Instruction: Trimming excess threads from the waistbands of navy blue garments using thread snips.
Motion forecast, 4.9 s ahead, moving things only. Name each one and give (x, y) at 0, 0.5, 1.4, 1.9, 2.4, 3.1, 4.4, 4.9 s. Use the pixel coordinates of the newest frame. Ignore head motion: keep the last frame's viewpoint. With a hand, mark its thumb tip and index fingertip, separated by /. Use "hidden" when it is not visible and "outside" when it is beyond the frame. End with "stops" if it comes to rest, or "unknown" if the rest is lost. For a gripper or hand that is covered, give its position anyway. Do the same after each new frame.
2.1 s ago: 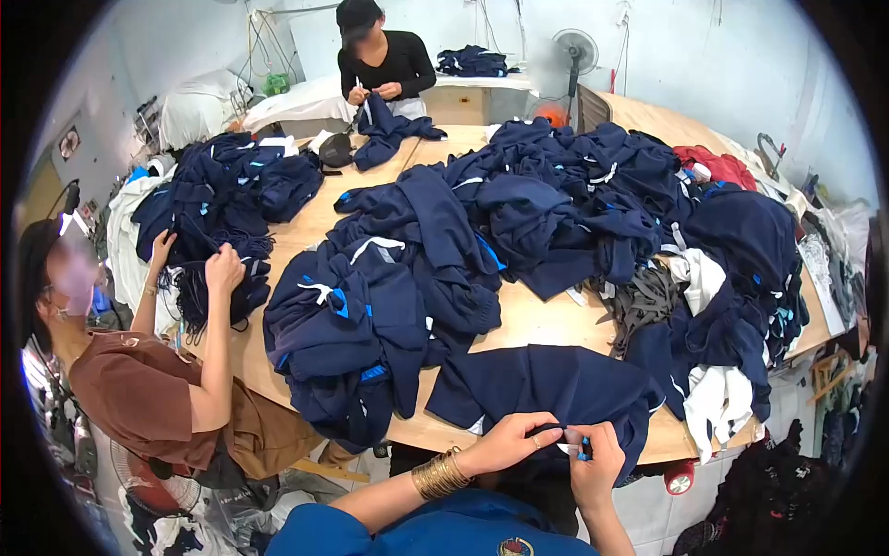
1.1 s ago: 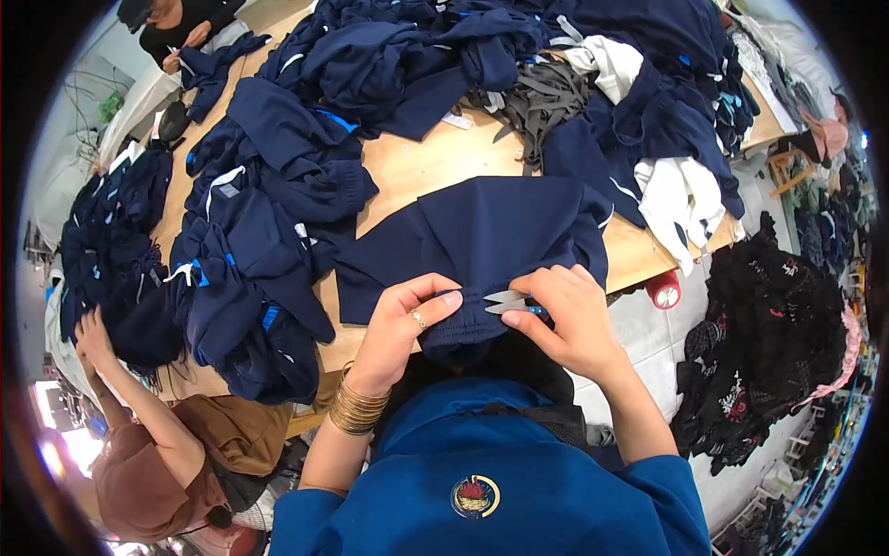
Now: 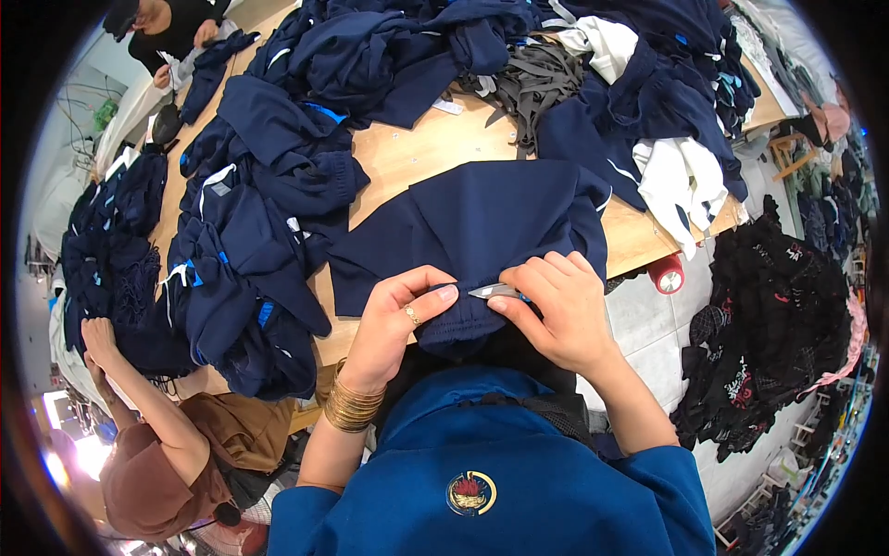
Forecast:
blue-handled thread snips: (503, 293) (523, 292) (537, 322) (523, 326) (542, 319) (524, 321) (524, 334) (520, 332)
left hand: (450, 292)/(462, 293) (447, 294)/(458, 294) (451, 292)/(461, 287) (467, 331)/(453, 254) (469, 340)/(452, 256) (473, 345)/(461, 262) (476, 346)/(472, 265) (473, 340)/(468, 260)
right hand: (494, 305)/(509, 285) (510, 307)/(523, 281) (499, 332)/(508, 296) (484, 339)/(494, 307) (536, 340)/(547, 304) (519, 336)/(534, 310) (522, 353)/(536, 322) (519, 347)/(532, 319)

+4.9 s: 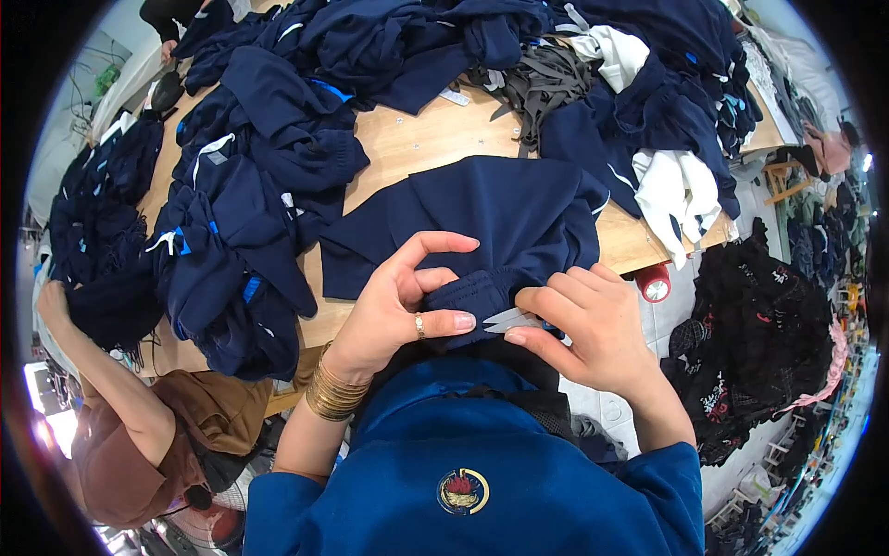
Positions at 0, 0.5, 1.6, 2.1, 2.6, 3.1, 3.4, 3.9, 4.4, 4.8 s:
blue-handled thread snips: (518, 321) (522, 317) (543, 299) (542, 283) (559, 317) (587, 336) (613, 318) (603, 297) (594, 259) (600, 284)
navy blue sweatpants: (479, 228) (482, 225) (481, 226) (467, 226) (431, 262) (482, 248) (471, 247) (460, 234) (452, 222) (460, 217)
left hand: (471, 326)/(470, 245) (471, 320)/(468, 244) (461, 340)/(455, 241) (481, 337)/(484, 270) (482, 313)/(476, 290) (489, 310)/(497, 290) (528, 305)/(522, 289) (533, 273)/(524, 254) (524, 259)/(522, 235) (494, 258)/(506, 218)
right hand: (515, 336)/(530, 309) (518, 325)/(537, 309) (528, 310)/(533, 288) (506, 296)/(521, 286) (513, 305)/(528, 296) (554, 323)/(569, 315) (582, 305)/(596, 303) (574, 290)/(587, 283) (558, 266)/(571, 252) (577, 282)/(586, 269)

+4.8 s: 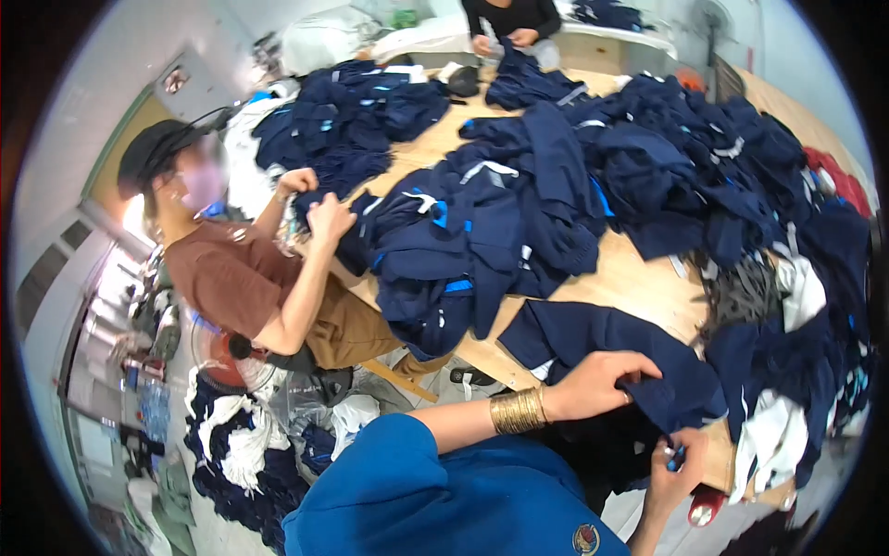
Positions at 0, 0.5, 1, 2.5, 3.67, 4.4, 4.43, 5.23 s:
blue-handled thread snips: (674, 457) (610, 436) (598, 392) (602, 453) (627, 412) (617, 417) (620, 420) (606, 411)
navy blue sweatpants: (625, 350) (612, 357) (576, 337) (624, 360) (614, 339) stops
left hand: (627, 392)/(652, 370) (586, 363)/(600, 344) (547, 371)/(555, 347) (574, 355)/(603, 360) (549, 335)/(549, 320) (587, 365)/(608, 360) (586, 366)/(607, 361) (580, 381)/(595, 368)
right hand: (661, 447)/(674, 441) (609, 420)/(619, 412) (592, 389)/(600, 381) (611, 426)/(621, 425) (638, 399)/(646, 378) (602, 402)/(619, 394) (602, 405)/(619, 397) (590, 411)/(612, 403)

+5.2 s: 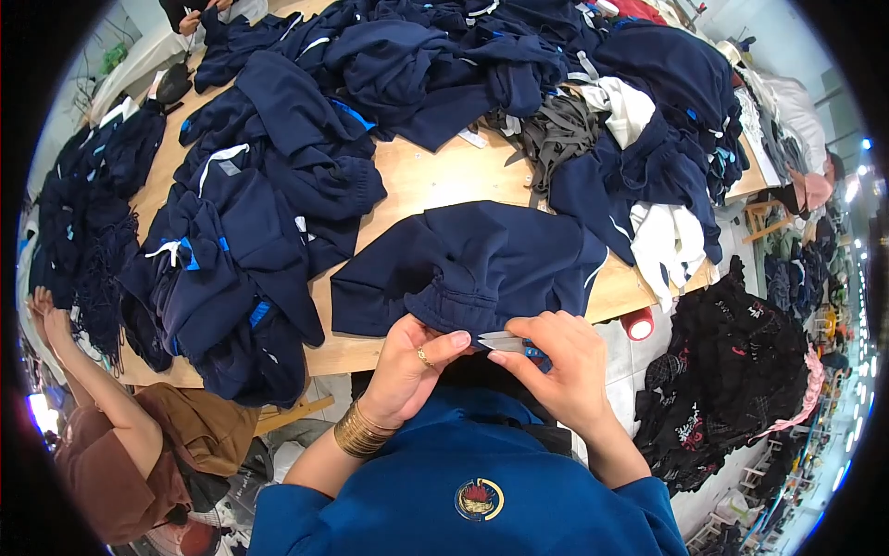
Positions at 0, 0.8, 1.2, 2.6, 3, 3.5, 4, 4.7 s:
blue-handled thread snips: (513, 345) (554, 297) (753, 246) (764, 227) (773, 248) (768, 240) (589, 247) (519, 308)
navy blue sweatpants: (472, 267) (465, 266) (543, 282) (532, 269) (534, 277) (501, 282) (485, 280) (491, 278)
left hand: (462, 333)/(468, 307) (467, 334)/(470, 298) (390, 277)/(403, 255) (322, 268)/(347, 240) (272, 252)/(290, 216) (278, 255)/(293, 227) (392, 293)/(398, 286) (456, 280)/(441, 279)
right hand: (496, 355)/(514, 333) (523, 288)/(522, 277) (720, 237)/(708, 230) (742, 218)/(740, 218) (747, 240)/(750, 235) (743, 238)/(742, 230) (583, 251)/(593, 243) (510, 316)/(523, 299)

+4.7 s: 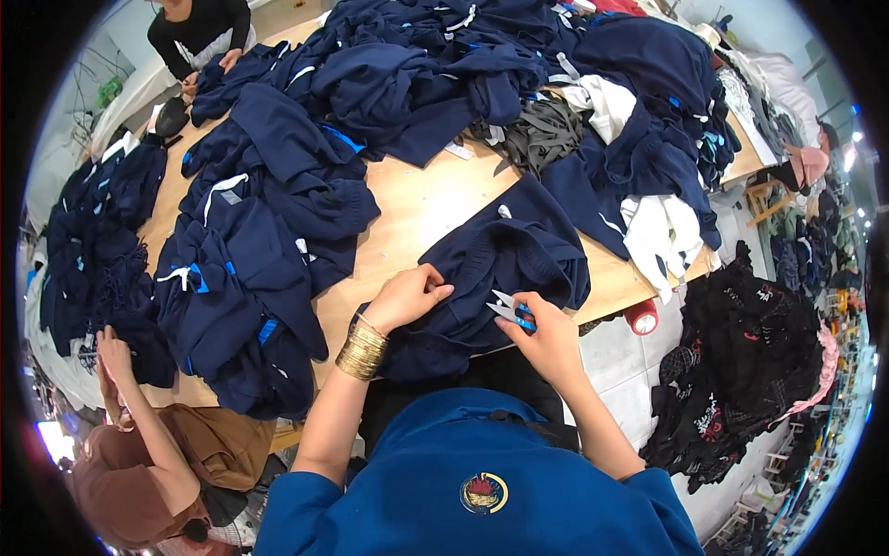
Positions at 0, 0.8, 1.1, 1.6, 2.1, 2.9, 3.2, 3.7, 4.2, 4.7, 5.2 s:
blue-handled thread snips: (513, 311) (499, 310) (494, 314) (490, 314) (485, 314) (563, 285) (581, 262) (660, 220) (613, 255) (588, 296) (538, 292)
navy blue sweatpants: (486, 285) (484, 286) (487, 283) (485, 284) (487, 283) (477, 280) (479, 275) (429, 313) hidden hidden hidden
left hand: (452, 290)/(438, 289) (455, 302)/(455, 296) (457, 308)/(458, 301) (453, 310)/(454, 303) (450, 312)/(451, 304) (418, 300)/(404, 279) (458, 267)/(435, 222) (393, 275)/(395, 223) (99, 254)/(99, 223) (451, 331)/(463, 314) (369, 213)/(357, 174)
right hand: (505, 319)/(517, 302) (490, 317)/(505, 305) (488, 322)/(501, 308) (483, 324)/(498, 309) (478, 323)/(495, 310) (544, 286)/(556, 270) (549, 263)/(560, 274) (622, 204)/(612, 192) (591, 245)/(587, 235) (566, 291)/(562, 287) (544, 292)/(543, 278)

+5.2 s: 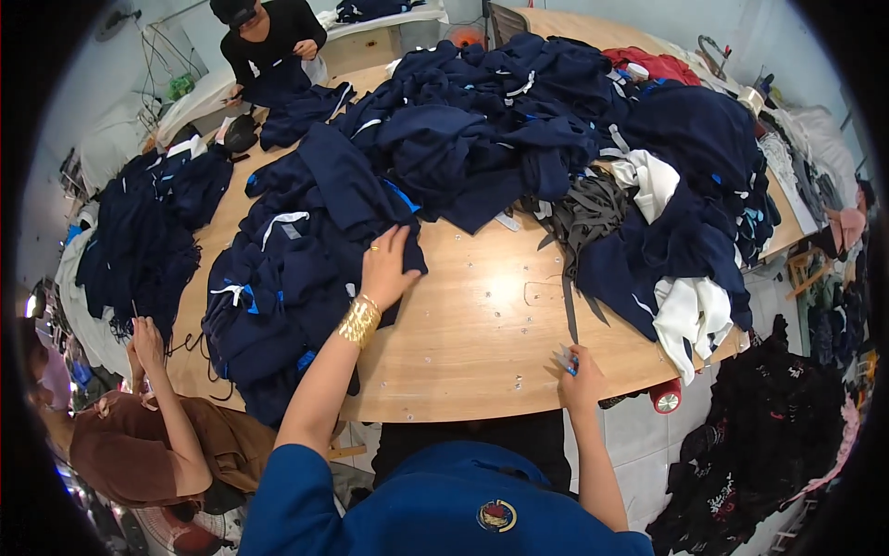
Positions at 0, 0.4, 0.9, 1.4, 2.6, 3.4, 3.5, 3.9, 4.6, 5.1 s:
blue-handled thread snips: (567, 363) (566, 360) (649, 333) (599, 376) (618, 327) (702, 296) (691, 296) (679, 320) (547, 351) (584, 368)
navy blue sweatpants: (361, 202) (376, 201) (440, 259) (480, 336) (496, 357) (481, 351) (474, 353) (485, 360) (498, 374) (502, 374)
left hand: (420, 267)/(413, 229) (361, 127)/(362, 119) (324, 146)/(327, 126) (419, 329)/(420, 312) (449, 322)/(462, 301) (361, 295)/(372, 298) (355, 295)/(365, 305) (366, 298)/(373, 313) (498, 357)/(516, 332) (478, 408)/(480, 389)
right hand: (572, 363)/(573, 350) (571, 361)/(572, 348) (647, 310)/(629, 308) (582, 370)/(580, 366) (615, 340)/(619, 309) (682, 328)/(677, 309) (673, 327)/(670, 312) (652, 339)/(651, 325) (542, 388)/(527, 361) (554, 400)/(551, 392)

